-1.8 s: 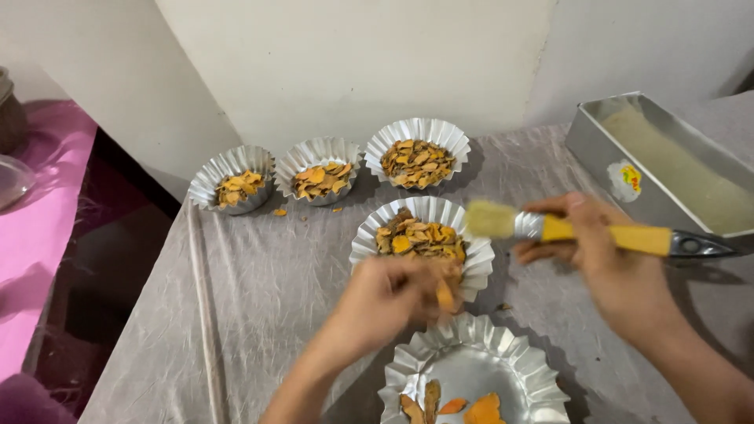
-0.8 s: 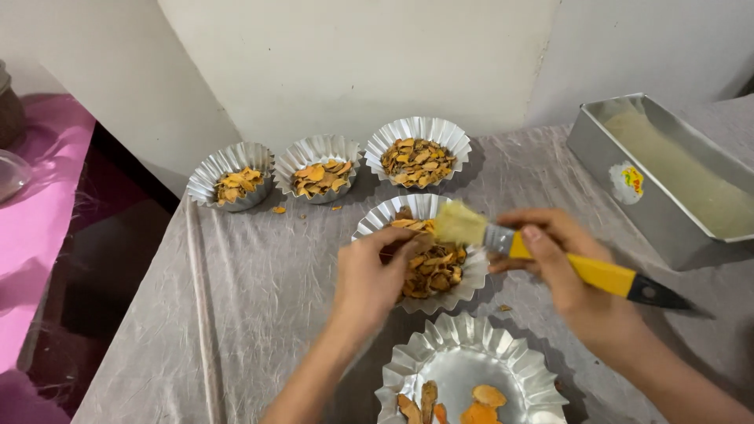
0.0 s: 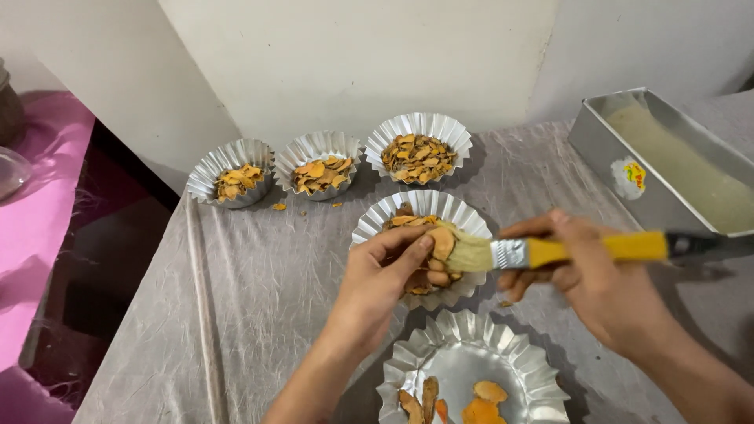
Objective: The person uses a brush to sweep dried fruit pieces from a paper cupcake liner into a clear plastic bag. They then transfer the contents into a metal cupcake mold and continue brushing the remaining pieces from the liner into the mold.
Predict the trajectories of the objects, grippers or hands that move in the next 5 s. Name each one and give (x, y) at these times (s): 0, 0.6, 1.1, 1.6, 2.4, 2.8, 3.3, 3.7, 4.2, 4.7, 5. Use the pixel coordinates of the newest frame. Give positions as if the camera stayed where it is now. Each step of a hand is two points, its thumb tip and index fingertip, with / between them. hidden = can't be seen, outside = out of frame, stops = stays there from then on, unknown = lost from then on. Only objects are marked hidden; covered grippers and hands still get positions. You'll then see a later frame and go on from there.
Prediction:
yellow-handled paintbrush: (577, 250) (620, 225) (600, 241) (591, 256) (589, 267) (561, 256) (552, 270) (572, 254) (606, 241) (595, 246) (572, 259)
round orange dried slice: (441, 243) (438, 366) stops
small brown dried slice: hidden hidden hidden (432, 256) (474, 353) stops
left hand: (430, 242)/(438, 227) (405, 263)/(411, 248) (403, 248)/(412, 242) (431, 251)/(443, 247) (414, 291)/(414, 265) (402, 273)/(413, 242) (428, 253)/(429, 240) (430, 255)/(433, 241) (410, 252)/(435, 230) (408, 259)/(419, 253) (428, 254)/(434, 249)
right hand: (564, 212)/(509, 235) (619, 183)/(565, 212) (565, 208)/(519, 231) (568, 216)/(511, 241) (581, 227)/(533, 263) (547, 224)/(501, 251) (531, 242)/(491, 260) (544, 237)/(501, 255) (580, 203)/(531, 223) (560, 213)/(519, 234) (549, 227)/(508, 246)

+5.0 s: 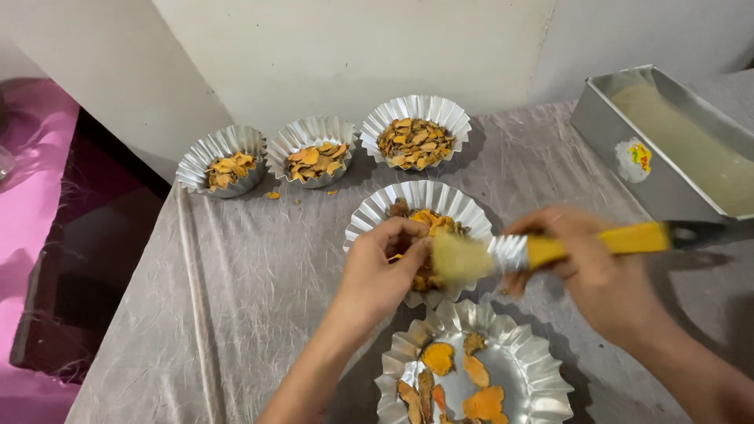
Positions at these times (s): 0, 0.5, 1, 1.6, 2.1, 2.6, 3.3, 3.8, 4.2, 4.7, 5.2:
yellow-handled paintbrush: (577, 246) (623, 214) (580, 230) (558, 253) (575, 238) (574, 249) (606, 218) (571, 235) (570, 234) (589, 222) (586, 224)
large round dried slice: hidden hidden hidden hidden (436, 231) (418, 295) (444, 371) stops
left hand: (427, 243)/(434, 238) (424, 252)/(434, 235) (416, 234)/(419, 222) (418, 240)/(432, 228) (428, 235)/(434, 223) (432, 237)/(446, 227) (408, 284)/(407, 238) (399, 267)/(399, 247) (391, 265)/(390, 261) (408, 243)/(430, 214) (414, 225)/(418, 209)
right hand: (553, 213)/(510, 234) (590, 178)/(544, 208) (547, 197)/(518, 194) (530, 223)/(491, 232) (542, 209)/(504, 222) (558, 204)/(515, 241) (590, 178)/(540, 207) (552, 197)/(506, 233) (556, 196)/(507, 233) (576, 180)/(523, 219) (570, 187)/(524, 209)

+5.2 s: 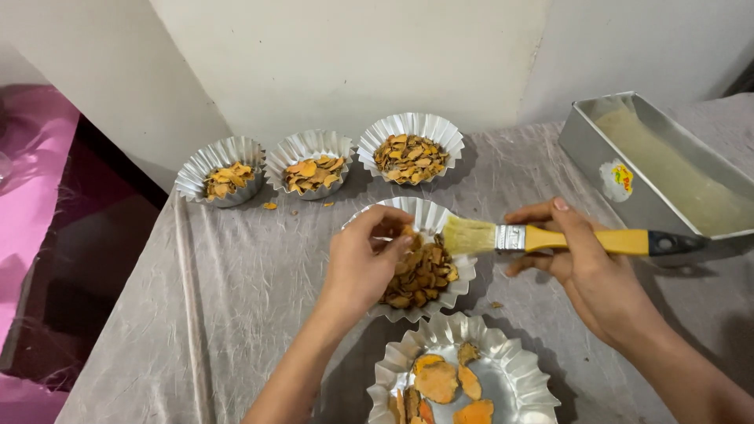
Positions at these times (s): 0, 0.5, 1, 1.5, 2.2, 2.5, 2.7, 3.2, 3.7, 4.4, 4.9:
yellow-handled paintbrush: (571, 240) (564, 254) (578, 243) (611, 225) (574, 257) (569, 267) (570, 265) (565, 268) (584, 281) (600, 252) (594, 251)
long orange dried slice: hidden hidden hidden hidden hidden (426, 245) (426, 241) (421, 239) (427, 259) (504, 400) (504, 400)
left hand: (408, 239)/(412, 223) (415, 255)/(431, 232) (428, 259)/(424, 242) (433, 300)/(451, 284) (394, 262)/(403, 256) (418, 260)/(424, 258) (414, 259)/(421, 256) (414, 255)/(421, 250) (415, 275)/(428, 269) (426, 286)/(438, 255) (418, 302)/(444, 261)
right hand: (556, 205)/(513, 225) (553, 221)/(499, 235) (544, 221)/(513, 223) (618, 178)/(552, 214) (540, 254)/(502, 235) (517, 266)/(493, 243) (524, 251)/(500, 235) (531, 255)/(499, 251) (547, 265)/(520, 280) (587, 227)/(554, 242) (578, 228)/(550, 242)

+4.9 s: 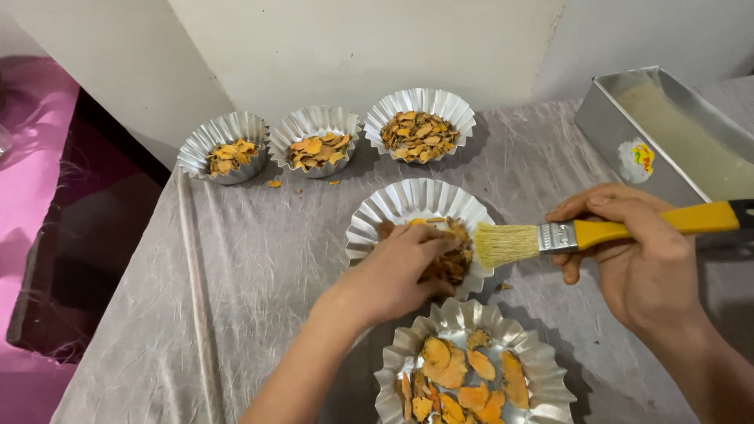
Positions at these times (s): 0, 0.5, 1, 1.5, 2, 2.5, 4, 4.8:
yellow-handled paintbrush: (615, 228) (600, 230) (580, 249) (578, 260) (579, 269) (646, 211) (612, 237) (613, 228)
left hand: (427, 280)/(455, 239) (438, 235)/(434, 212) (436, 237)/(432, 207) (433, 232)/(431, 208) (435, 243)/(437, 215) (419, 262)/(421, 226) (437, 263)/(453, 242) (439, 269)/(449, 239)
right hand: (599, 205)/(567, 219) (556, 208)/(531, 214) (540, 234)/(503, 236) (546, 243)/(511, 242) (547, 265)/(516, 269) (659, 182)/(600, 192) (581, 222)/(543, 233) (570, 208)/(531, 218)

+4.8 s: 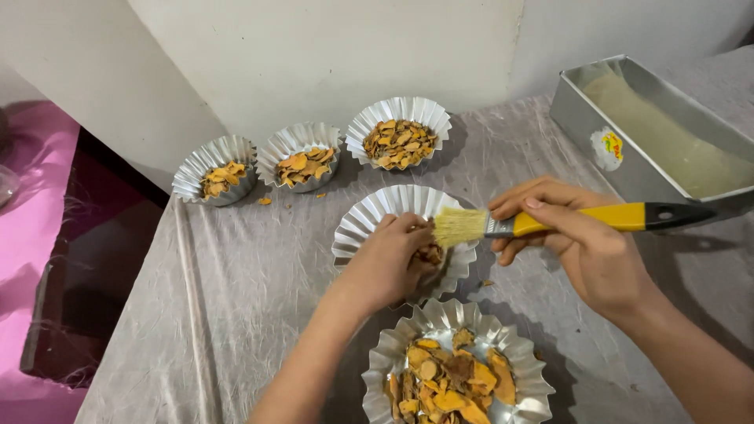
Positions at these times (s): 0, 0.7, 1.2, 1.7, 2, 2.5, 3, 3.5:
yellow-handled paintbrush: (571, 219) (538, 232) (587, 205) (595, 210) (573, 211) (562, 208) stops
left hand: (423, 271)/(431, 241) (411, 224)/(411, 211) (446, 350)/(468, 298) (372, 283)/(380, 249) (406, 270)/(394, 211) (429, 261)/(429, 216) (403, 277)/(428, 221) (404, 248)/(404, 251)
right hand: (529, 203)/(497, 215) (500, 226)/(469, 230) (575, 186)/(528, 200) (561, 197)/(519, 212) (536, 194)/(503, 198) (532, 188)/(509, 190) (541, 182)/(516, 188) (538, 185)/(512, 190)

